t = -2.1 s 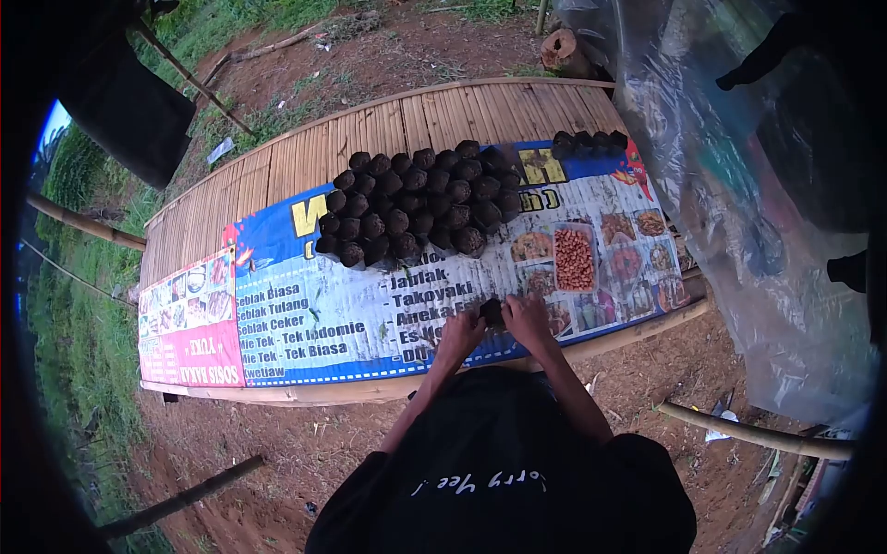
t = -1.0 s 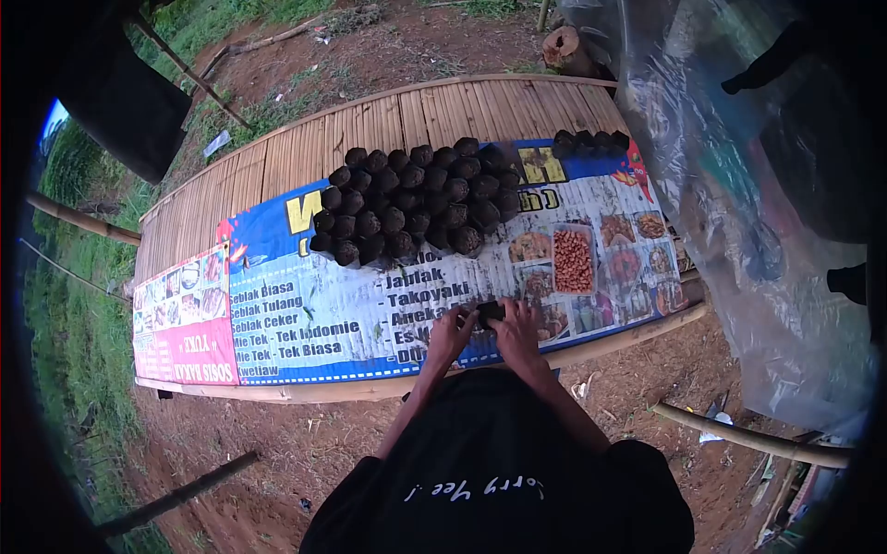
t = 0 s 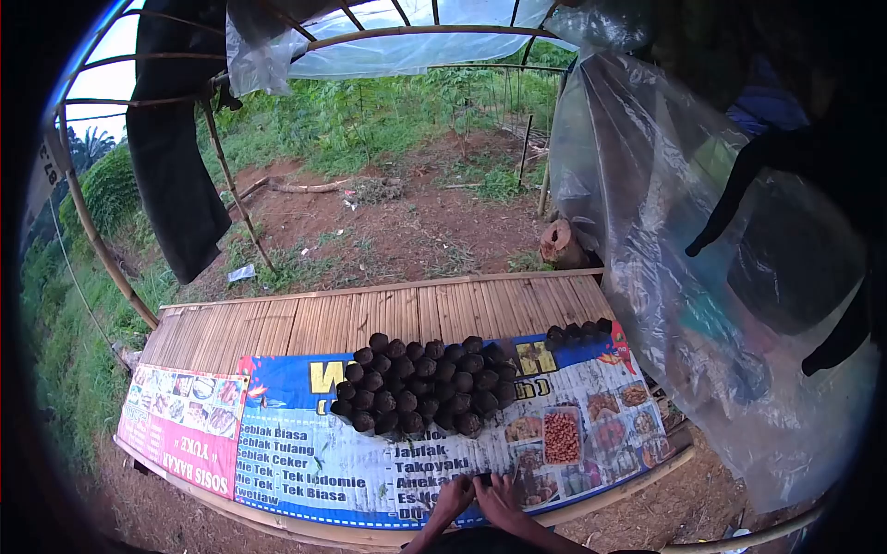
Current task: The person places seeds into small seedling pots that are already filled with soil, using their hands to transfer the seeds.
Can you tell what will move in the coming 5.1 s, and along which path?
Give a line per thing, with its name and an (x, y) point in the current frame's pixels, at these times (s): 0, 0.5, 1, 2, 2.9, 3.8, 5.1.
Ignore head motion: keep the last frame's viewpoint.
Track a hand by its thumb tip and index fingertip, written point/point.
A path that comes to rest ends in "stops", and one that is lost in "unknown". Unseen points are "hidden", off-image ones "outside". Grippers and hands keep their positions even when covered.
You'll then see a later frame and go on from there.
right hand: (479, 493)/(479, 480) (490, 490)/(488, 481) (491, 484)/(498, 481) (494, 473)/(499, 472) (495, 476)/(499, 476) (497, 474)/(502, 473) (498, 483)/(503, 484)

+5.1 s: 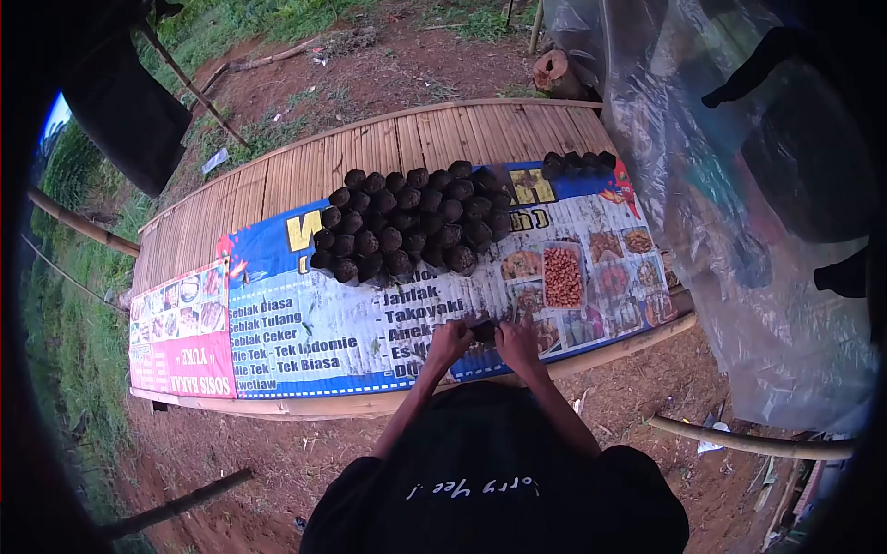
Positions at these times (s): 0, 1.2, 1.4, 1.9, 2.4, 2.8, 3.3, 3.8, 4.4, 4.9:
small black soil-filled seedling pot: (484, 332) (476, 329) (477, 330) (479, 335) (476, 335) (480, 323) (483, 314) stops
left hand: (469, 332)/(463, 332) (465, 331)/(457, 336) (466, 332)/(459, 336) (471, 334)/(466, 330) (472, 340)/(464, 342) (465, 321)/(459, 321) (468, 311)/(464, 311) (479, 314)/(465, 322) (472, 312)/(464, 313) (471, 323)/(469, 309)
right hand: (496, 329)/(502, 330) (492, 327)/(497, 331) (488, 331)/(496, 332) (487, 344)/(495, 344) (488, 331)/(500, 334) (491, 318)/(497, 321) (493, 317)/(498, 318) (496, 309)/(508, 314) (498, 307)/(503, 312) (493, 323)/(498, 298)

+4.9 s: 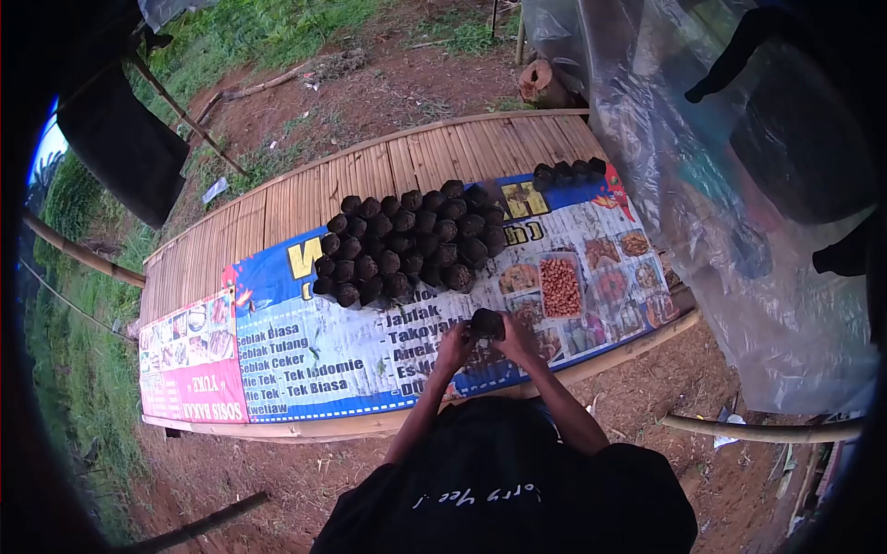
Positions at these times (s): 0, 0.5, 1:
small black soil-filled seedling pot: (486, 325) (528, 281) (540, 218)
left hand: (472, 339)/(470, 325) (509, 300)/(506, 275) (540, 230)/(522, 214)
right hand: (495, 337)/(498, 313) (518, 298)/(533, 273) (537, 229)/(545, 213)

